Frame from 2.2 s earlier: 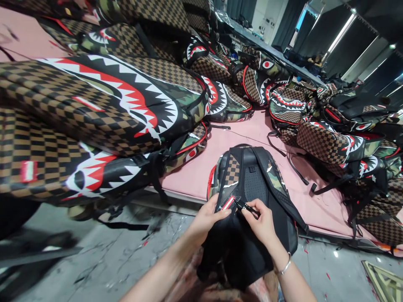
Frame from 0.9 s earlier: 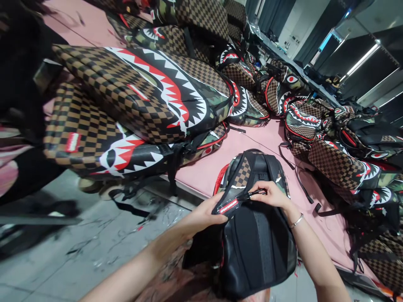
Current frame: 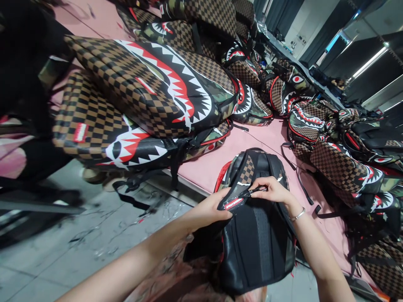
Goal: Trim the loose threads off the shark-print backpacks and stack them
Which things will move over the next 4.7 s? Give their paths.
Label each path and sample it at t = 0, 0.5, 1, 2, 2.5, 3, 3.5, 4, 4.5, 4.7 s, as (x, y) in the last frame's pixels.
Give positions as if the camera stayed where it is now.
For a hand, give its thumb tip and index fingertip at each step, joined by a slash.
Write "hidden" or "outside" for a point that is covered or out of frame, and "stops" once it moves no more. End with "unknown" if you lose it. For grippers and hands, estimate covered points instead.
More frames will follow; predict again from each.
black thread snips with red tag: (257, 190) (258, 191) (251, 198) (257, 187) (251, 193) (251, 200) (260, 212) (259, 215) stops
left hand: (234, 216)/(242, 193) (235, 216)/(243, 193) (239, 217)/(247, 195) (232, 214)/(241, 195) (236, 216)/(241, 200) (241, 222)/(246, 200) (249, 220)/(254, 196) (257, 222)/(260, 197) stops
right hand: (252, 197)/(251, 194) (252, 197)/(251, 195) (244, 206)/(243, 203) (255, 191)/(252, 186) (249, 197)/(247, 192) (248, 205)/(245, 198) (262, 216)/(260, 208) (261, 222)/(260, 211) stops

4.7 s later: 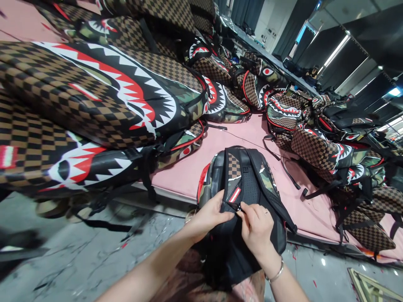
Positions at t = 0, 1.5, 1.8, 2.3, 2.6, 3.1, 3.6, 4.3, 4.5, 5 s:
shark-print backpack with black padded back: (241, 211) (256, 201) (246, 200) (243, 201) (245, 205) (246, 208) (245, 206) (245, 206) (242, 204) (238, 205)
black thread snips with red tag: (240, 209) (289, 237) (283, 235) (277, 243) (274, 245) (263, 257) (253, 272) (254, 269) (268, 247) (263, 243)
left hand: (237, 213)/(237, 190) (236, 185)/(232, 176) (259, 236)/(261, 224) (251, 257)/(255, 247) (250, 252)/(249, 254) (254, 253)/(248, 257) (262, 244)/(254, 250) (253, 232)/(246, 233) (247, 229)/(242, 225) (246, 230)/(241, 228)
right hand: (242, 213)/(240, 206) (278, 239)/(280, 233) (272, 238)/(270, 243) (269, 249)/(263, 255) (271, 252)/(261, 255) (266, 262)/(263, 250) (247, 271)/(251, 255) (250, 266)/(256, 248) (267, 250)/(265, 244) (264, 246)/(261, 240)

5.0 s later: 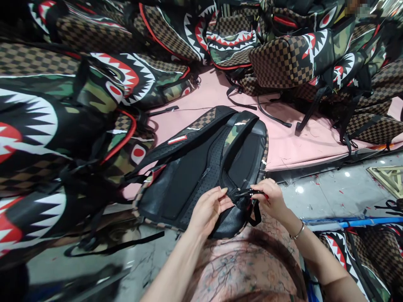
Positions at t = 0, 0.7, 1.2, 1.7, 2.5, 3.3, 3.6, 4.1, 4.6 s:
left hand: (227, 191)/(222, 191) (230, 192)/(225, 193) (230, 191)/(224, 193) (231, 191)/(225, 194) (232, 191)/(225, 195) (233, 192)/(225, 197) (233, 192)/(226, 197) (234, 193)/(226, 198) (235, 194)/(229, 197)

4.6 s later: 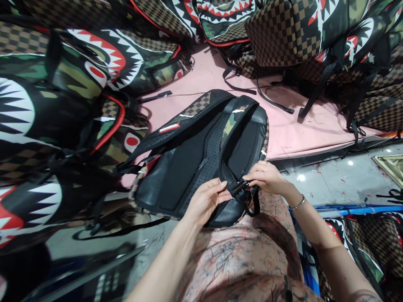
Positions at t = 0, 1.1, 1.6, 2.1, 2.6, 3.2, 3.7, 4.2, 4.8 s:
black thread snips with red tag: (246, 184) (247, 185) (255, 195) (251, 201) (247, 197) (245, 198) (245, 198) (254, 189) (255, 188)
left hand: (230, 184)/(224, 188) (230, 185)/(222, 190) (228, 180)/(221, 186) (235, 200)/(237, 196) (225, 190)/(225, 191) (241, 191)/(235, 192) (232, 191)/(233, 197) (238, 194)/(236, 195) (241, 198)/(242, 197)
right hand: (248, 184)/(243, 180) (248, 188)/(243, 185) (246, 198)/(248, 187) (249, 201)/(248, 196) (241, 192)/(241, 192) (242, 192)/(240, 194) (244, 192)/(238, 193) (250, 194)/(250, 187) (251, 193)/(251, 191)

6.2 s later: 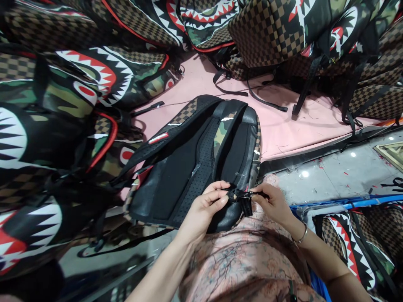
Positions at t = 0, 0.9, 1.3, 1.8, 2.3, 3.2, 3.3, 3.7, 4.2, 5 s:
shark-print backpack with black padded back: (198, 164) (198, 164) (198, 165) (199, 165) (198, 164) (193, 167) (194, 167) (191, 168) (188, 175) (184, 171)
black thread snips with red tag: (253, 195) (253, 189) (249, 193) (248, 191) (255, 189) (245, 212) (245, 216) (259, 199) (249, 219) (238, 198)
left hand: (231, 197)/(233, 199) (231, 192)/(232, 198) (231, 189)/(232, 193) (232, 190)/(232, 195) (232, 195)/(229, 201) (210, 193)/(215, 197) (211, 193)/(214, 200) (223, 222)/(234, 218) (153, 216)/(168, 207) (214, 225)/(213, 199)
right hand: (253, 196)/(251, 195) (254, 191)/(252, 190) (251, 200)/(249, 192) (248, 197)/(246, 190) (249, 194)/(249, 188) (235, 217)/(244, 220) (237, 220)/(241, 224) (242, 214)/(245, 216) (242, 223)/(251, 226) (234, 204)/(231, 196)

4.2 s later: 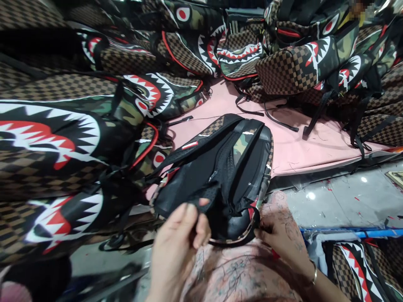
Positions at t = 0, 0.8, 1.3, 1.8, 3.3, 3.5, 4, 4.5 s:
black thread snips with red tag: (262, 228) (257, 204) (258, 204) (265, 195) (260, 212) (259, 212) (283, 196) (256, 201)
left hand: (198, 207)/(205, 203) (237, 225)/(233, 204) (237, 227)/(235, 207) (246, 227)/(251, 232) (243, 222)/(243, 216) (243, 221)/(243, 215) (256, 243)/(261, 242) (236, 209)/(239, 205)
right hand: (256, 231)/(264, 236) (253, 210)/(251, 202) (254, 208)/(252, 206) (256, 201)/(256, 203) (263, 215)/(257, 211) (263, 215)/(257, 213) (289, 200)/(285, 199) (249, 202)/(248, 201)

